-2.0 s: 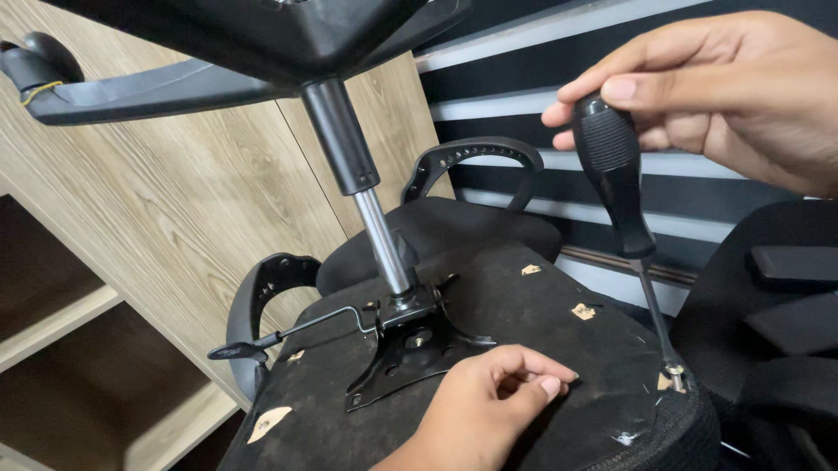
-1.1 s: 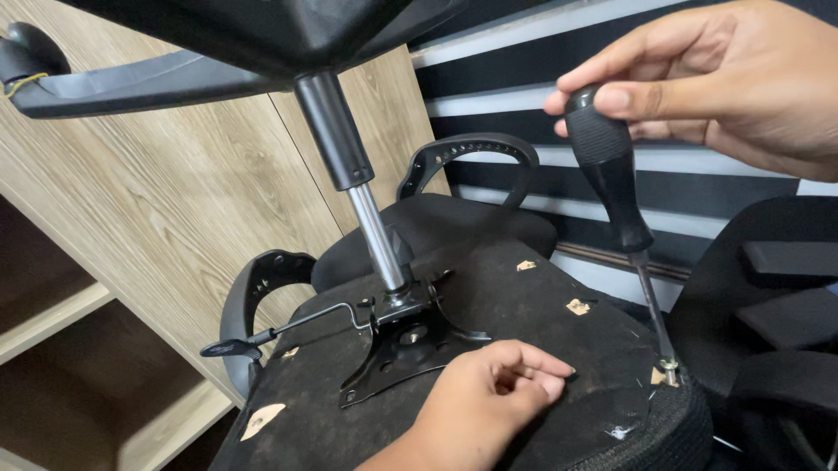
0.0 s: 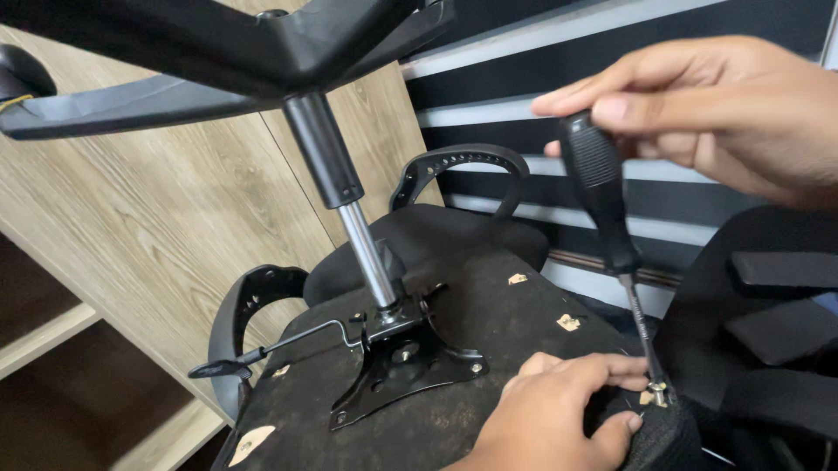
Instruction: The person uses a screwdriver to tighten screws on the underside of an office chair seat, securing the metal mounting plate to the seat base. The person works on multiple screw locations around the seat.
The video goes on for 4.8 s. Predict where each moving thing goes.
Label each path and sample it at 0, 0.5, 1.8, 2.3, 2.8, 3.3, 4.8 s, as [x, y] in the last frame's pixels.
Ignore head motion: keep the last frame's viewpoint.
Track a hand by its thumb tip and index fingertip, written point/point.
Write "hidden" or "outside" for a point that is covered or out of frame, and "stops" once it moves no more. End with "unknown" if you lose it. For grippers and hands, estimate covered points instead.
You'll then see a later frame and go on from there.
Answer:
black-handled screwdriver: [613, 233] [606, 226] [618, 229] [625, 221] [610, 232] [589, 248] [607, 254]
left hand: [635, 430]/[641, 364] [668, 394]/[628, 373] [649, 376]/[655, 376] [676, 327]/[592, 245] [625, 195]/[565, 99] [561, 145]/[534, 125] [631, 176]/[576, 128]
right hand: [608, 111]/[564, 112] [614, 90]/[582, 104] [617, 96]/[578, 106] [585, 120]/[596, 95] [637, 157]/[616, 88] [630, 214]/[593, 226] [588, 337]/[578, 315]

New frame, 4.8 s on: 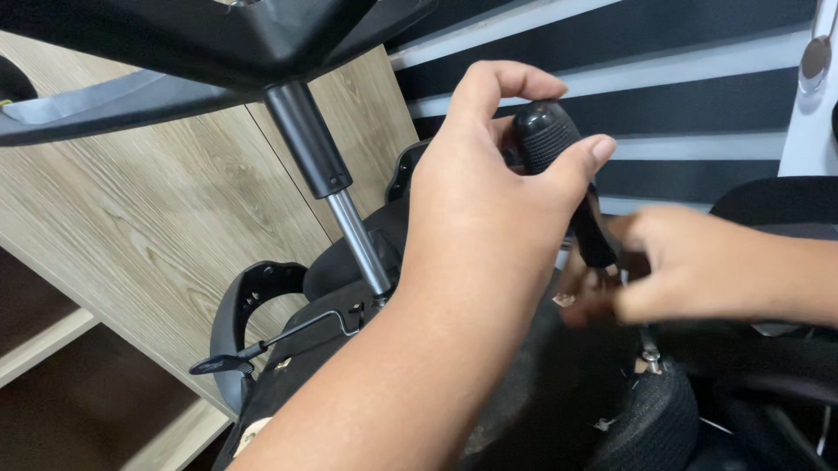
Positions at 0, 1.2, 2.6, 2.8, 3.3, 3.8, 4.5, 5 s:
black-handled screwdriver: [588, 229] [612, 212] [605, 214] [602, 214] [592, 208] [609, 202] [625, 205] [618, 207]
left hand: [609, 150]/[555, 104] [664, 106]/[592, 74] [645, 121]/[585, 93] [608, 92]/[577, 52] [580, 101]/[521, 61] [586, 328]/[599, 290] [657, 376]/[632, 364] [662, 379]/[633, 358]
right hand: [575, 315]/[566, 294] [645, 378]/[650, 363] [644, 383]/[649, 366] [654, 381]/[650, 364] [562, 219]/[576, 41] [583, 97]/[579, 96] [592, 101]/[600, 85] [592, 80]/[588, 79]

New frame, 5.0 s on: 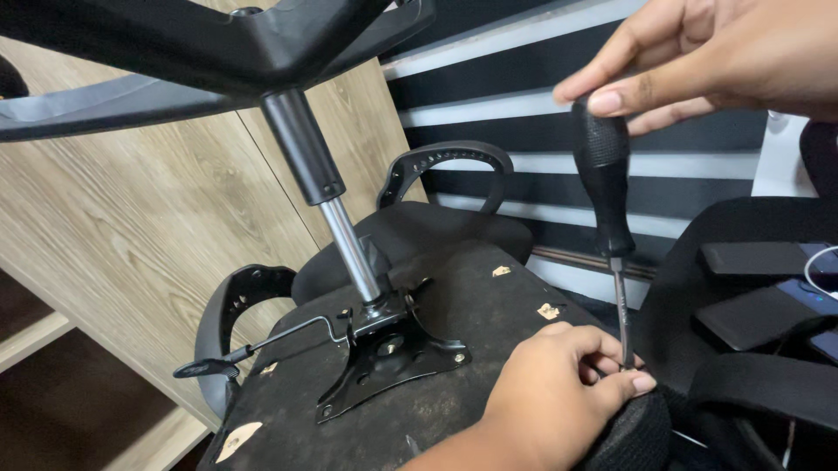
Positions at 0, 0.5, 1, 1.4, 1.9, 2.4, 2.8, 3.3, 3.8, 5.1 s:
black-handled screwdriver: [610, 220] [595, 216] [615, 217] [612, 218] [597, 221] [601, 222] [593, 225] [595, 224] [607, 219] [599, 225]
left hand: [652, 390]/[624, 369] [643, 380]/[623, 361] [643, 368]/[643, 368] [644, 367]/[643, 368] [644, 365]/[636, 373] [640, 365]/[641, 364] [641, 367]/[635, 372] [637, 364]/[647, 365] [641, 384]/[643, 369] [640, 375]/[643, 372]
right hand: [587, 96]/[583, 95] [577, 107]/[561, 104] [592, 108]/[595, 101] [585, 106]/[592, 103] [582, 94]/[559, 107] [589, 95]/[576, 109] [587, 117]/[553, 114] [582, 127]/[560, 112] [576, 126]/[567, 126] [593, 78]/[546, 116]

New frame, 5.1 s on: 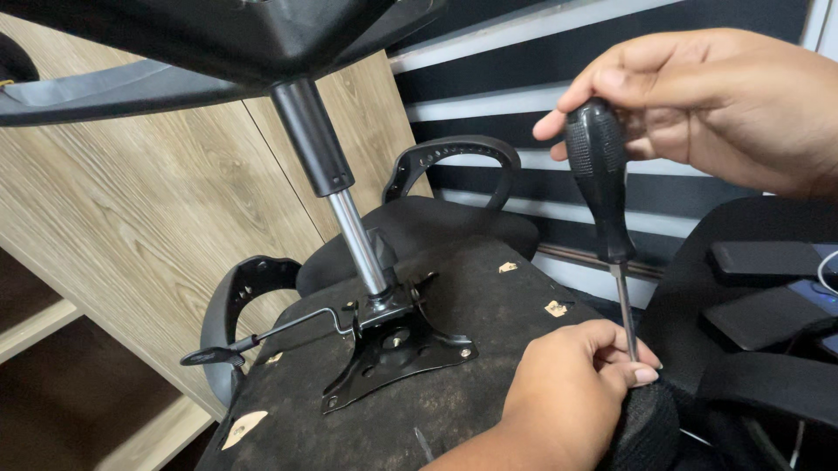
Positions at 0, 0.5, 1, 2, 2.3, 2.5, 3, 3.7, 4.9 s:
right hand: [607, 74]/[559, 112] [585, 110]/[577, 120] [588, 109]/[563, 121] [602, 86]/[581, 111] [589, 115]/[577, 121] [596, 121]/[576, 114] [575, 119]/[569, 118] [603, 97]/[595, 121] [571, 132]/[573, 125]

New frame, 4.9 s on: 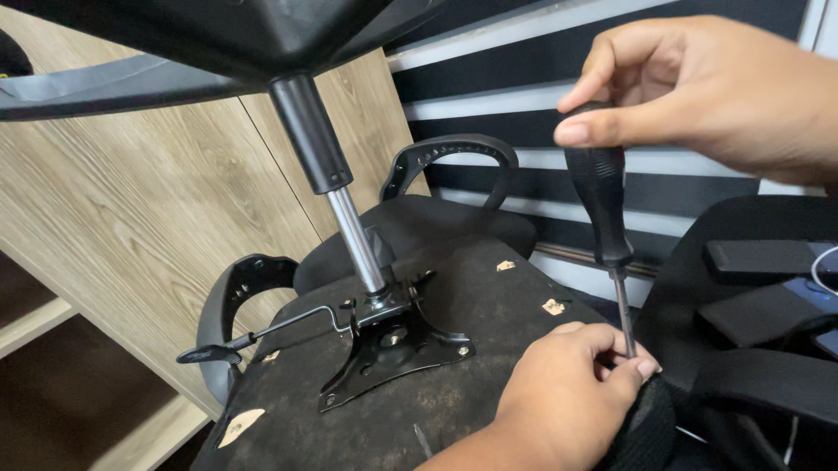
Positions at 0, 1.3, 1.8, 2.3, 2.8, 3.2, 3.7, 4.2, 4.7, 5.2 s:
black-handled screwdriver: [609, 228] [593, 232] [598, 228] [591, 238] [600, 235] [604, 225] [594, 231] [597, 232] [602, 223] [614, 216]
right hand: [569, 132]/[571, 125] [584, 109]/[566, 129] [587, 109]/[567, 117] [570, 134]/[553, 140] [572, 146]/[554, 134] [583, 121]/[558, 121] [580, 122]/[549, 123] [582, 120]/[556, 124] [594, 99]/[560, 114] [612, 79]/[576, 94]

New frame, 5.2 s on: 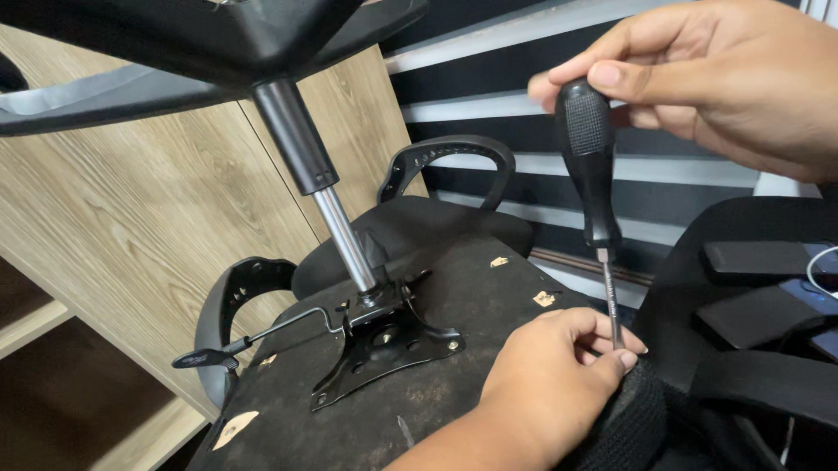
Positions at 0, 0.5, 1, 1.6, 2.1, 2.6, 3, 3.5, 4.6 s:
black-handled screwdriver: [597, 209] [591, 211] [582, 217] [597, 211] [599, 213] [579, 224] [574, 233] [585, 221] [582, 226]
right hand: [592, 73]/[558, 89] [598, 82]/[557, 87] [570, 100]/[534, 106] [582, 88]/[561, 98] [574, 98]/[571, 105] [558, 121]/[541, 116] [542, 146]/[537, 134] [553, 134]/[550, 124] [529, 154]/[562, 129]

